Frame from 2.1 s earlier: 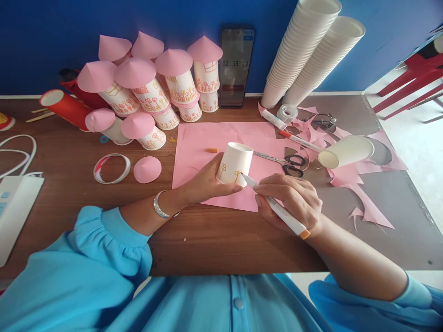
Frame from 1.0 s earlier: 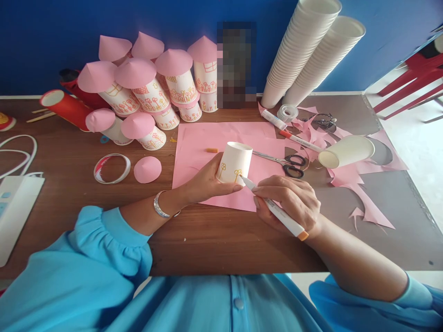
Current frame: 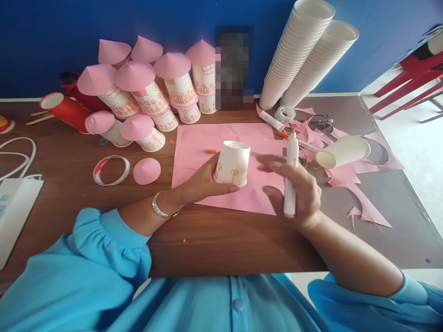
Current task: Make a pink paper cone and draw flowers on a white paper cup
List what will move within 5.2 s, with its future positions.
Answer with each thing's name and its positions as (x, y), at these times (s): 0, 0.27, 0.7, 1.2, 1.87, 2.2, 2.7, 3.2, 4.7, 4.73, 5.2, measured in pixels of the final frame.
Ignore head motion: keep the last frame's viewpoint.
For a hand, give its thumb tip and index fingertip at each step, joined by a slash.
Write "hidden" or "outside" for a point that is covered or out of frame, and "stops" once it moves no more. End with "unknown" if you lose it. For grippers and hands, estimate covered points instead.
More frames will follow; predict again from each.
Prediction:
white marker with orange end: (291, 174) (280, 162) (267, 166) (286, 203) (273, 208) stops
right hand: (259, 191)/(268, 165) (240, 193)/(264, 148) (243, 185)/(251, 155) (269, 198)/(259, 186) (259, 194)/(256, 198) (258, 193)/(253, 198) (256, 194)/(252, 199) (256, 193)/(251, 198) (259, 191)/(257, 193) stops

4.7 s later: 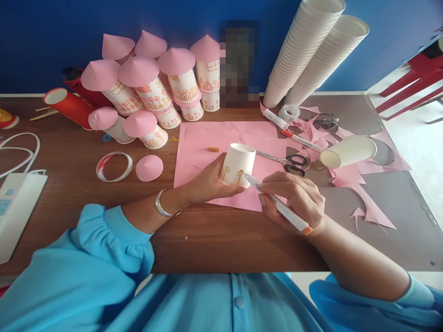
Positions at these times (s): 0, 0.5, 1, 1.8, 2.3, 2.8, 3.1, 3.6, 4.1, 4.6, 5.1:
white marker with orange end: (277, 203) (277, 204) (277, 205) (277, 205) (275, 205) (277, 208) (288, 195) (283, 162) (272, 165) (293, 178) (287, 188)
left hand: (250, 189)/(243, 164) (249, 188)/(243, 163) (248, 187)/(241, 167) (249, 187)/(242, 164) (249, 187)/(240, 165) (249, 186)/(243, 163) (244, 187)/(242, 158) (236, 182)/(246, 161) (246, 198)/(249, 158) (240, 188)/(244, 157) (243, 184)/(238, 152)
right hand: (262, 189)/(261, 191) (263, 188)/(262, 193) (263, 189)/(260, 194) (263, 188)/(261, 195) (261, 189)/(257, 197) (263, 194)/(259, 199) (271, 198)/(269, 180) (245, 187)/(265, 157) (244, 186)/(253, 162) (268, 194)/(273, 170) (271, 192)/(264, 178)

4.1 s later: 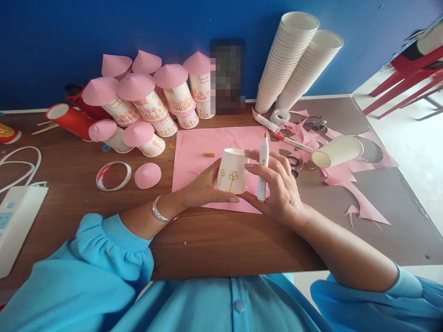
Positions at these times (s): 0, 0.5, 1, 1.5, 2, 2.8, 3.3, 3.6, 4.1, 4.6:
white paper cup with drawn flowers: (232, 172) (232, 167) (229, 163) (232, 163) (231, 169) stops
white marker with orange end: (263, 168) (280, 180) (276, 189) (268, 161) (268, 156) (269, 162) (261, 175) (263, 176) (263, 177) (259, 141)
orange marker cap: (209, 155) (209, 155) (209, 155) (209, 155) (209, 155) (209, 151) (224, 156) (228, 167) (230, 170) (241, 133)
red marker cap: (279, 136) (279, 136) (279, 136) (279, 136) (279, 136) (279, 136) (279, 136) (279, 136) (279, 136) (265, 138)
left hand: (241, 201)/(243, 162) (235, 191)/(239, 161) (237, 187)/(233, 157) (237, 184)/(229, 152) (236, 194)/(230, 148) (211, 152)/(209, 153) (224, 162)/(219, 156) (227, 173)/(223, 168) (230, 175)/(228, 167) (220, 158)/(219, 144)
right hand: (239, 189)/(245, 166) (260, 196)/(260, 173) (263, 194)/(255, 180) (249, 179)/(255, 152) (252, 173)/(256, 147) (260, 175)/(261, 153) (261, 177)/(252, 169) (260, 176)/(252, 170) (256, 177)/(252, 172) (257, 143)/(251, 141)

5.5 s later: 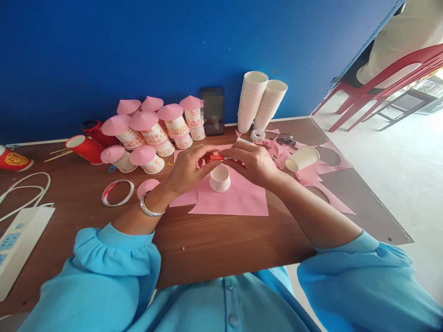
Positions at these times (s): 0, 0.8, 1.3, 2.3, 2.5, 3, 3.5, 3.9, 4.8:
white paper cup with drawn flowers: (220, 178) (220, 178) (220, 178) (215, 166) (218, 170) stops
white marker with red end: (237, 159) (253, 146) (247, 156) (245, 168) (241, 171) (238, 175) (250, 199) stops
red marker cap: (216, 157) (204, 151) (209, 159) stops
left hand: (220, 161)/(220, 150) (205, 154)/(204, 154) (214, 195)/(220, 166) (214, 172)/(223, 170) (220, 182)/(225, 174) (224, 189)/(225, 167) (226, 190)/(222, 169) stops
right hand: (227, 157)/(220, 154) (249, 148)/(244, 143) (239, 160)/(236, 158) (232, 175)/(237, 171) (227, 184)/(233, 174) (232, 183)/(228, 177) (236, 197)/(232, 192) (233, 193)/(231, 190) (232, 192)/(229, 190)

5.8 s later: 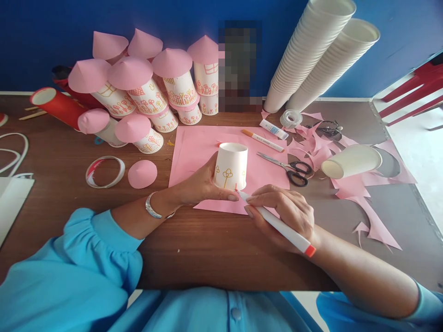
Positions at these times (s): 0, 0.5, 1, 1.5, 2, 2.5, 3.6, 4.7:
white paper cup with drawn flowers: (230, 166) (237, 165) (235, 173) (229, 166) (238, 170) (239, 172) (237, 166) (231, 167)
white marker with red end: (276, 222) (286, 184) (264, 178) (285, 229) (270, 232) (265, 230) (275, 172) (275, 222)
left hand: (241, 201)/(239, 162) (236, 189)/(243, 155) (242, 209)/(249, 160) (239, 197)/(243, 166) (251, 199)/(238, 164) (253, 198)/(238, 164) (246, 197)/(241, 155) (241, 198)/(239, 161)
right hand: (249, 203)/(249, 207) (258, 189)/(265, 168) (245, 187)/(249, 161) (263, 212)/(257, 206) (249, 212)/(247, 215) (247, 212)/(243, 214) (246, 187)/(253, 163) (255, 206)/(253, 204)

